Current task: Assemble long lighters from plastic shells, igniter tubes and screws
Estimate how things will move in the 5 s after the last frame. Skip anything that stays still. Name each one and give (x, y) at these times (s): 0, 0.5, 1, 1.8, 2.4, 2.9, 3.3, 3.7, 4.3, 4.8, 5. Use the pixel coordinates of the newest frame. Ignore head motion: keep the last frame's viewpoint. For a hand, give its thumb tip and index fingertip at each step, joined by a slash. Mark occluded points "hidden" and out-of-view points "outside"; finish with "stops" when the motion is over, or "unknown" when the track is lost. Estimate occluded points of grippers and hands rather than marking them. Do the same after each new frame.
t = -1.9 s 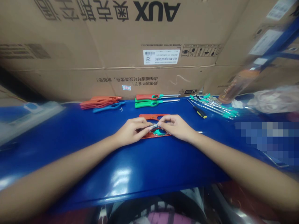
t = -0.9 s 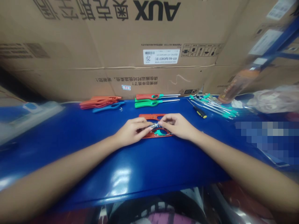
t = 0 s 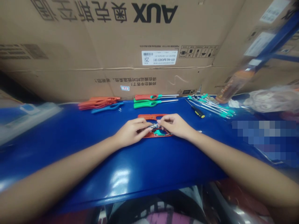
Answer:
left hand: (150, 130)/(155, 126) (150, 129)/(155, 126) (150, 129)/(155, 126) (148, 137)/(148, 135) (148, 136)/(148, 135) (148, 136)/(150, 136) (146, 135)/(147, 139) (140, 136)/(144, 135) (154, 137)/(157, 132) (154, 136)/(157, 135) (152, 135)/(155, 136)
right hand: (155, 122)/(161, 128) (156, 124)/(159, 128) (156, 124)/(158, 127) (173, 131)/(172, 134) (172, 133)/(173, 133) (173, 133)/(174, 135) (169, 132)/(174, 134) (169, 133)/(174, 134) (164, 135)/(162, 132) (164, 133)/(164, 133) (166, 133)/(164, 134)

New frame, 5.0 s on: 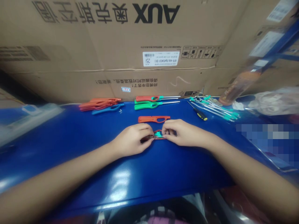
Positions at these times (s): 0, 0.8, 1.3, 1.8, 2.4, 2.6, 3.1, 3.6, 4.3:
left hand: (152, 138)/(155, 139) (152, 138)/(151, 140) (151, 139)/(152, 140) (146, 138)/(149, 136) (146, 137)/(147, 135) (146, 137)/(146, 136) (146, 137)/(144, 136) (147, 138)/(144, 137) (143, 137)/(145, 132)
right hand: (167, 136)/(165, 138) (170, 136)/(167, 138) (177, 136)/(172, 139) (173, 138)/(175, 138) (172, 139)/(175, 138) (172, 139)/(175, 138) (172, 139)/(175, 138) (172, 136)/(175, 137) (171, 135)/(175, 136)

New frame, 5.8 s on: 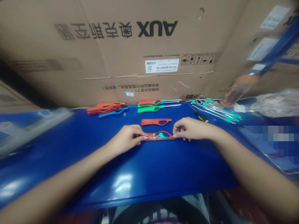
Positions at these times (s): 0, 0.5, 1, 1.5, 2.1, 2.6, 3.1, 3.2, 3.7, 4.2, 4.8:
left hand: (147, 138)/(150, 138) (147, 137)/(151, 137) (148, 137)/(150, 137) (148, 137)/(151, 137) (154, 141)/(159, 138) (153, 141)/(162, 139) (151, 141)/(161, 138) stops
right hand: (174, 137)/(176, 138) (157, 136)/(157, 136) (157, 134)/(158, 135) (157, 135)/(158, 135) (170, 136)/(168, 136) (169, 136)/(170, 137) (174, 132)/(172, 135) (174, 132)/(174, 132) (173, 136)/(176, 137) (168, 138)/(174, 138) (170, 137)/(174, 138)

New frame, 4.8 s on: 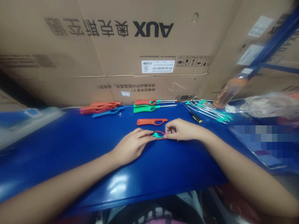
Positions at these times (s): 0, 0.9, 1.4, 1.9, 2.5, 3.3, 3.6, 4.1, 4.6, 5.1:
orange lighter cover shell: (151, 121) (151, 121) (151, 121) (150, 122) (149, 126) (149, 135) (149, 134) (149, 134) (150, 133) (151, 131)
left hand: (147, 141)/(158, 139) (148, 140)/(157, 138) (149, 140)/(156, 138) (148, 140)/(156, 137) (139, 130)/(145, 120) (143, 140)/(147, 133) (142, 139)/(146, 134) (142, 140)/(146, 134) (143, 138)/(145, 131) (142, 137)/(143, 133)
right hand: (165, 137)/(170, 138) (164, 138)/(169, 138) (164, 138)/(169, 138) (164, 126)/(161, 124) (160, 122)/(155, 120) (158, 138)/(154, 132) (158, 138)/(154, 132) (158, 138)/(154, 131) (157, 137)/(157, 133) (160, 134)/(159, 130)

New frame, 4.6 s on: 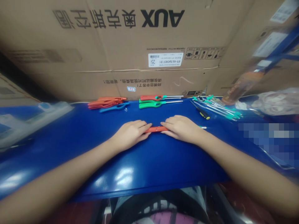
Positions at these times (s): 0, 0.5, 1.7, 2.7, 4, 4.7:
orange lighter body with igniter tube: (156, 130) (158, 127) (155, 132) (149, 122) (153, 132) (161, 129)
orange lighter cover shell: (156, 128) (157, 126) (155, 130) (148, 121) (152, 131) (160, 128)
left hand: (149, 133)/(152, 126) (149, 132)/(149, 128) (153, 136)/(158, 130) (143, 126)/(147, 120) (154, 132)/(148, 143) (151, 133)/(153, 125)
right hand: (163, 132)/(163, 128) (166, 129)/(166, 126) (163, 136)/(159, 130) (180, 116)/(179, 112) (166, 131)/(165, 131) (183, 125)/(185, 122)

